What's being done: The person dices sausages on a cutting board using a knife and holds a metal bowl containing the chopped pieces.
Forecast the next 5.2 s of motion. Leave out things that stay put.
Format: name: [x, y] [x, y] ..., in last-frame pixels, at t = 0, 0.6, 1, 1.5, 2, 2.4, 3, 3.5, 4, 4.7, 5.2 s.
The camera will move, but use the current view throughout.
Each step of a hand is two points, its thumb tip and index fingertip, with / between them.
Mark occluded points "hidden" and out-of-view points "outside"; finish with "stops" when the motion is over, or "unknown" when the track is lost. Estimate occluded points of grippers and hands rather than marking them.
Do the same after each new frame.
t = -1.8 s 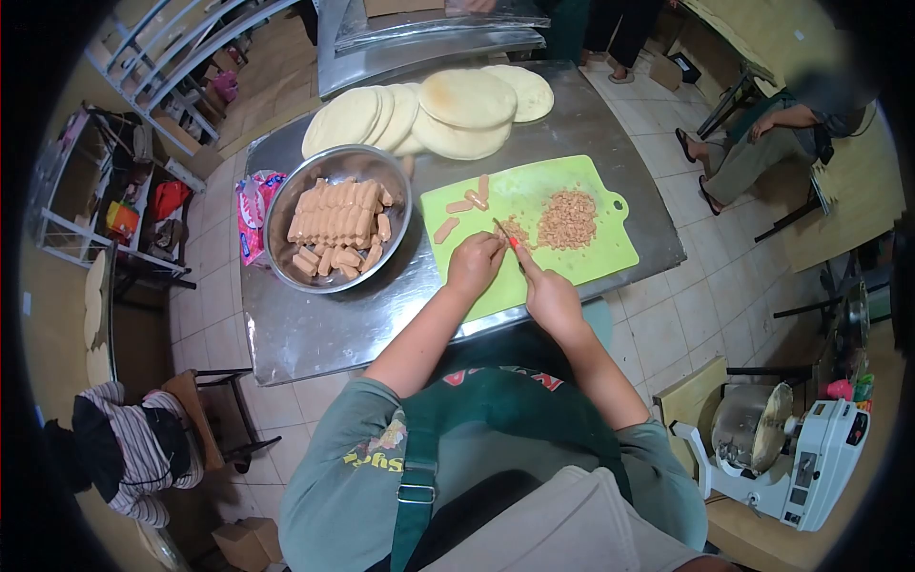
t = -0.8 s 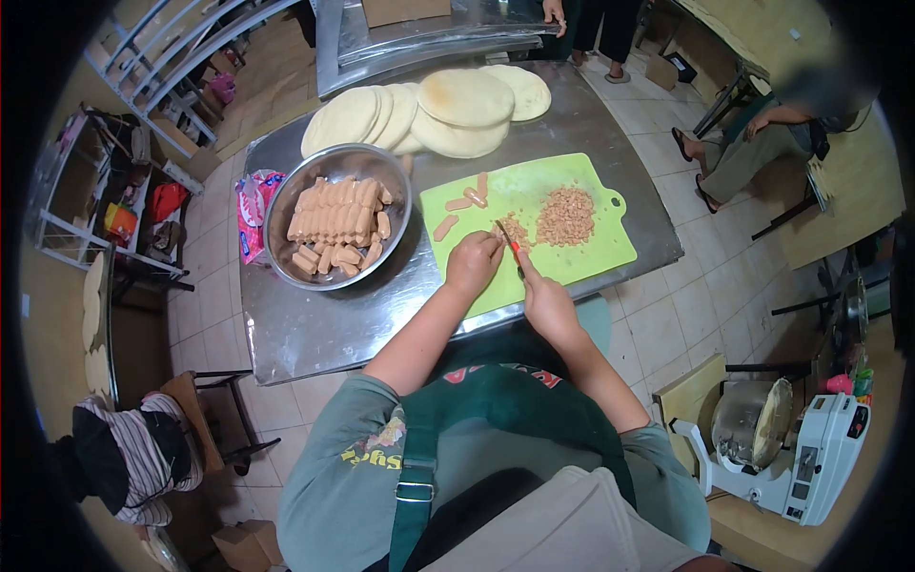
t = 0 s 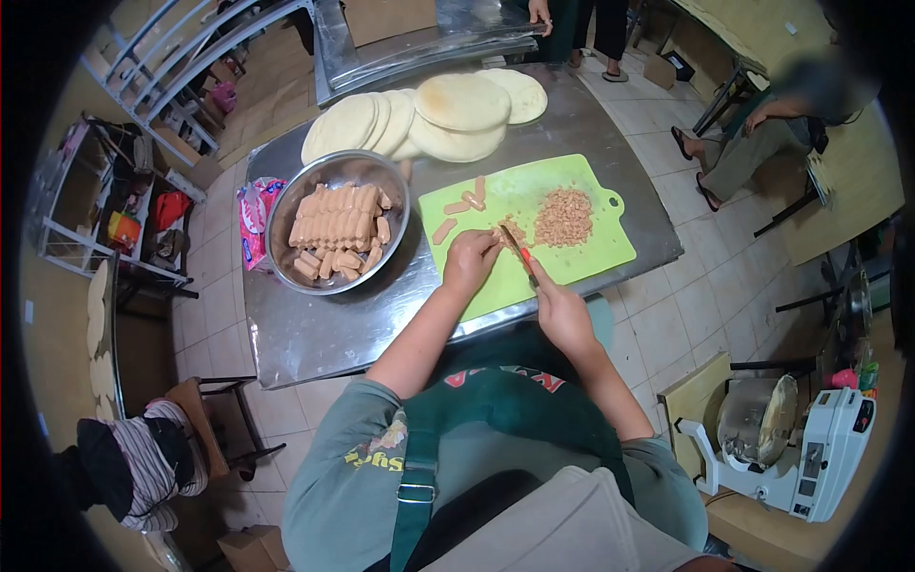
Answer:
red-handled knife: [525, 255] [517, 254] [512, 251] [523, 260] [508, 252] [516, 269] [511, 256] [517, 273] [509, 258] [520, 276] [505, 259]
right hand: [541, 291]/[534, 259] [534, 289]/[525, 259] [528, 289]/[520, 259] [540, 299]/[532, 266] [532, 297]/[514, 257] [532, 307]/[523, 274] [528, 295]/[519, 263] [535, 310]/[526, 279] [529, 295]/[514, 264] [540, 314]/[529, 283] [530, 300]/[512, 265]

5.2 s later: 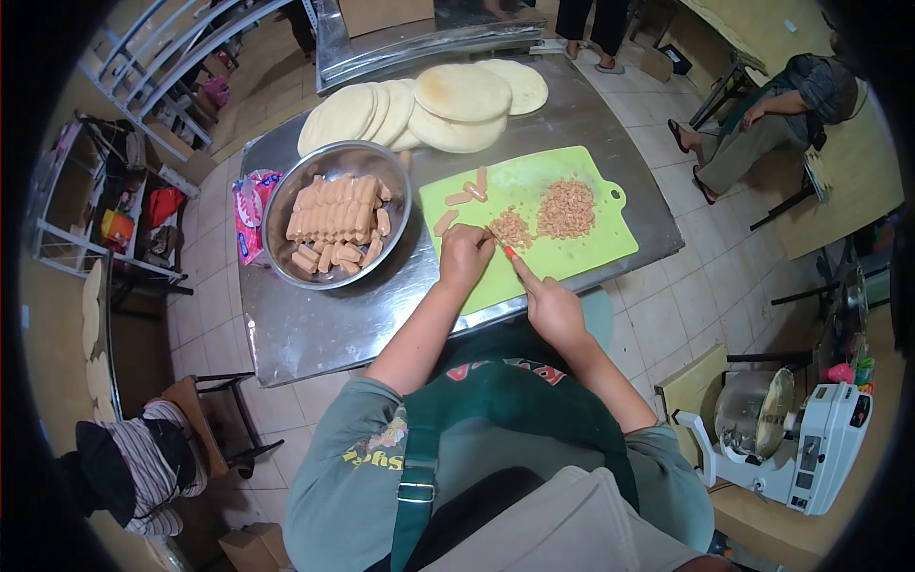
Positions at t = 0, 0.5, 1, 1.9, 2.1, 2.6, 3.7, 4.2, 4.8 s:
red-handled knife: [509, 252] [516, 262] [530, 264] [526, 274] [521, 264] [522, 273] [513, 278] [506, 271] [540, 262]
left hand: [490, 242]/[488, 240] [490, 240]/[488, 236] [494, 246]/[489, 237] [488, 245]/[482, 243] [486, 248]/[483, 244] [484, 251]/[480, 245] [478, 252]/[475, 247] [480, 251]/[473, 247] [522, 267]/[525, 237]
right hand: [534, 293]/[516, 257] [539, 302]/[525, 267] [546, 299]/[540, 269] [546, 309]/[536, 278] [542, 300]/[531, 267] [542, 308]/[530, 277] [535, 315]/[523, 282] [529, 309]/[516, 280] [564, 294]/[551, 268]

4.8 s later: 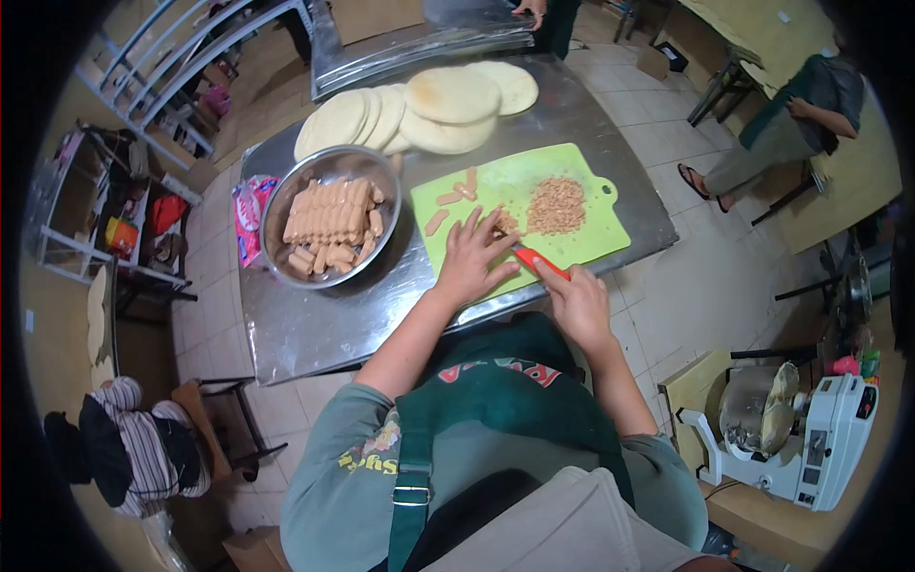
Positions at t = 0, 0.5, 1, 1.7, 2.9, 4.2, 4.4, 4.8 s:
red-handled knife: [529, 257] [605, 187] [596, 177] [594, 180] [589, 195] stops
small bunch of cut sausage pieces: [505, 223] [504, 229] [519, 216] [553, 205] hidden hidden hidden hidden
left hand: [510, 263]/[513, 233] [507, 250]/[486, 214] [531, 230]/[515, 191] [552, 186]/[562, 163] [516, 191]/[514, 181] [508, 184]/[508, 177] [509, 181]/[509, 176] [482, 174]/[489, 170]
right hand: [553, 288]/[539, 262] [612, 214]/[621, 192] [607, 210]/[611, 188] [605, 211]/[610, 188] [630, 204]/[638, 191] [846, 367]/[861, 365] [748, 330]/[758, 312] [624, 259]/[625, 241]

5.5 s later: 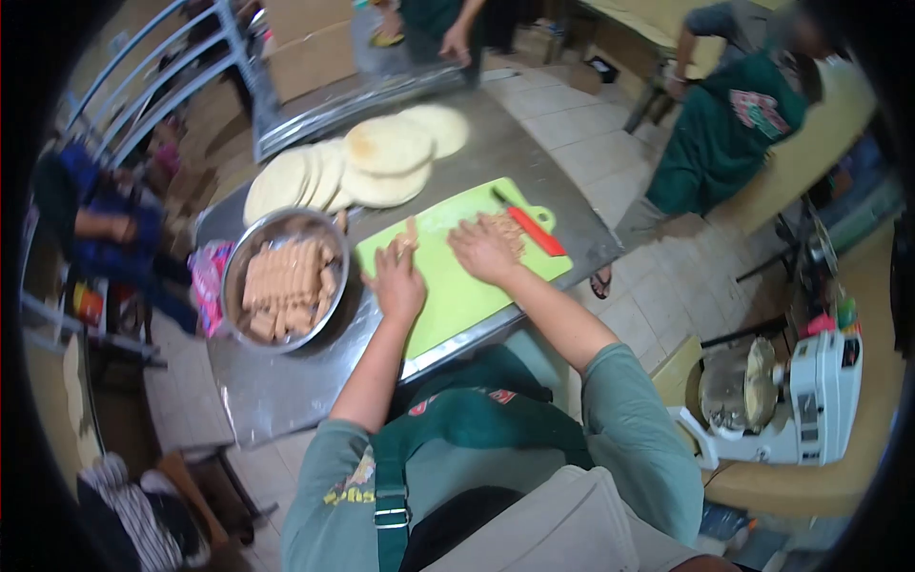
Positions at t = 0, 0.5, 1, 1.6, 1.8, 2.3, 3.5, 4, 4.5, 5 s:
metal bowl of chopped sausage: [827, 252] [827, 252] [827, 252] [827, 252] [827, 252] [827, 252] [827, 252] [796, 255] [798, 238] [518, 285]
left hand: [408, 271]/[409, 248] [405, 271]/[404, 247] [402, 270]/[397, 248] [386, 272]/[382, 259] [387, 270]/[383, 259] [389, 269]/[384, 258] [389, 273]/[383, 261] [392, 269]/[386, 259] [392, 270]/[384, 257] [438, 263]/[452, 261]
right hand: [456, 252]/[448, 237] [475, 210]/[477, 212] [485, 238]/[477, 217] [527, 389]/[530, 367] [529, 364]/[537, 343] [660, 356]/[673, 351] [822, 331]/[827, 337] [812, 257]/[831, 261] [830, 251]/[828, 252] [592, 331]/[587, 310]

